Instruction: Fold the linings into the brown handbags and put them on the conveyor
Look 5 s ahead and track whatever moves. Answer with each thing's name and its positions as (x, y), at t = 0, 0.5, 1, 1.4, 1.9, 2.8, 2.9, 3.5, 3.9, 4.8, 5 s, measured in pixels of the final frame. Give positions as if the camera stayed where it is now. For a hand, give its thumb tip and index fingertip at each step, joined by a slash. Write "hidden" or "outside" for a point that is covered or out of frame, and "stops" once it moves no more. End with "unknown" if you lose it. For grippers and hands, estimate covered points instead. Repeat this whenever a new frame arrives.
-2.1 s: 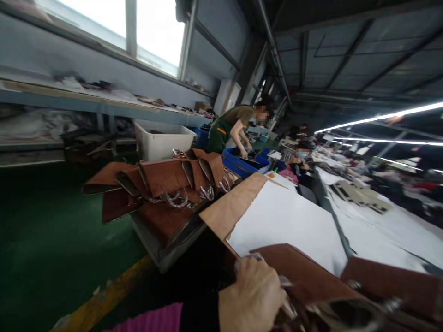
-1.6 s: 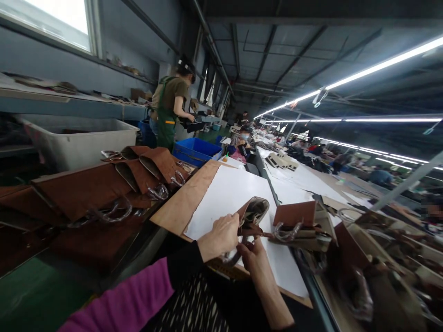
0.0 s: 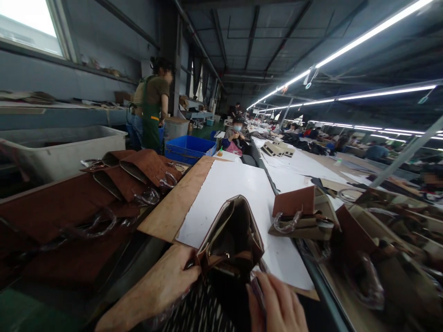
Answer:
brown handbag with beige lining: (230, 244) (225, 245) (208, 324) outside outside outside outside outside outside (195, 328) (196, 331)
left hand: (200, 267)/(201, 281) (199, 292)/(203, 306) outside (203, 300)/(200, 282) (179, 290)/(201, 265) (193, 314)/(214, 301) (193, 315)/(212, 299) (206, 295)/(211, 296) (200, 288)/(203, 293) (200, 283)/(200, 288) (202, 281)/(201, 287)
right hand: (247, 284)/(252, 269) (241, 251)/(249, 238) (252, 317)/(246, 300) outside/(222, 322) outside/(232, 321) outside/(243, 318) outside/(238, 315) (244, 314)/(242, 289) (238, 315)/(237, 285) (235, 288)/(232, 287) (236, 289)/(232, 291)

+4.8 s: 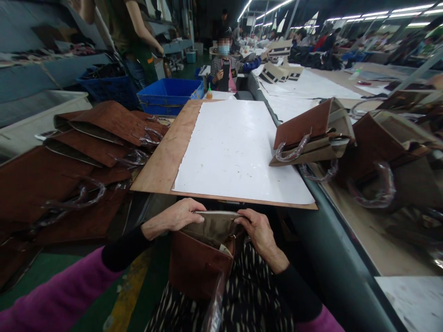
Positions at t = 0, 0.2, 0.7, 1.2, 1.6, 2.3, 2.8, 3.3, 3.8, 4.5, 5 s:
brown handbag with beige lining: (204, 252) (205, 253) (203, 256) (204, 259) (200, 263) (200, 257) (199, 259) (198, 259) (197, 261) (227, 247) (203, 249)
left hand: (201, 222)/(203, 224) (202, 220)/(204, 223) (218, 220)/(224, 223) (223, 223)/(223, 225) (219, 222)/(219, 226) (195, 227)/(201, 219) (195, 220)/(200, 222) (189, 220)/(189, 219) (188, 222)/(187, 228) (180, 241)/(180, 226) (158, 237)/(180, 222)
right hand: (238, 217)/(235, 217) (239, 217)/(236, 219) (239, 224)/(239, 229) (236, 227)/(237, 231) (229, 223)/(221, 223) (228, 221)/(226, 227) (222, 220)/(220, 219) (208, 217)/(208, 224) (203, 219)/(203, 223) (226, 202)/(222, 206) (230, 216)/(231, 223)

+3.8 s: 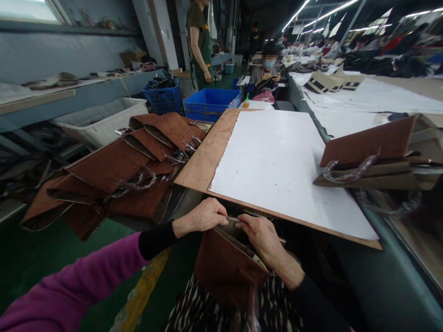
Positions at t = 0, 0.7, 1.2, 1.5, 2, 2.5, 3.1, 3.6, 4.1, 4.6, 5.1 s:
brown handbag with beige lining: (230, 263) (262, 258) (240, 251) (229, 259) (232, 271) (230, 273) (231, 276) (229, 277) (230, 273) (233, 274) (234, 272)
left hand: (226, 222)/(223, 228) (224, 237)/(222, 224) (200, 229)/(218, 220) (197, 234)/(211, 228) (240, 244)/(243, 239) (242, 240)/(243, 239) (241, 240)/(238, 244) (242, 241)/(240, 247) (232, 242)/(236, 230) (225, 233)/(227, 235) (225, 234)/(228, 236)
right hand: (238, 224)/(237, 227) (265, 212)/(258, 215) (271, 227)/(271, 234) (265, 254)/(264, 260) (267, 256)/(268, 264) (266, 257)/(269, 267) (261, 251)/(263, 255) (256, 245)/(254, 254) (253, 241)/(248, 248) stops

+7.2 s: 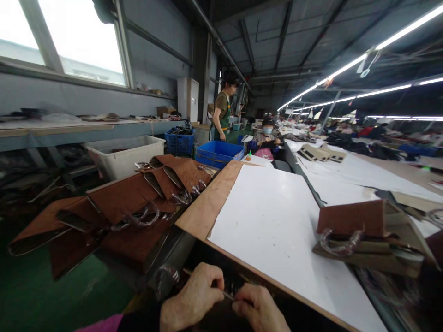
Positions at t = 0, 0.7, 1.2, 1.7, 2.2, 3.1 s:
brown handbag with beige lining: (218, 314) outside outside outside outside (207, 329)
left hand: (215, 296)/(218, 296) (223, 298)/(225, 300) (224, 296)/(225, 304) (207, 300)/(215, 280) (204, 291)/(205, 294) (208, 296)/(205, 311)
right hand: (239, 306)/(237, 317) (239, 305)/(237, 316) (239, 311)/(229, 308) (232, 297)/(229, 310) (233, 299)/(233, 314) (217, 303)/(210, 314)

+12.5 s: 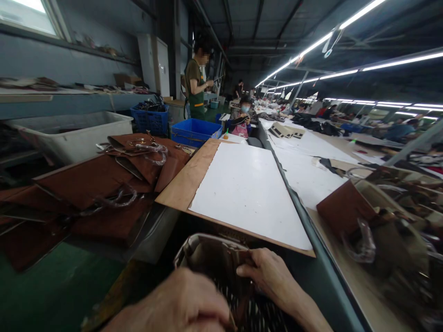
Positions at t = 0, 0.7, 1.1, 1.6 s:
left hand: (221, 296)/(226, 303) (218, 249)/(222, 239) (222, 258)/(230, 250) (224, 262)/(228, 260)
right hand: (246, 267)/(246, 271) (248, 275)/(244, 274) (244, 277)/(239, 274) (238, 265)/(235, 271)

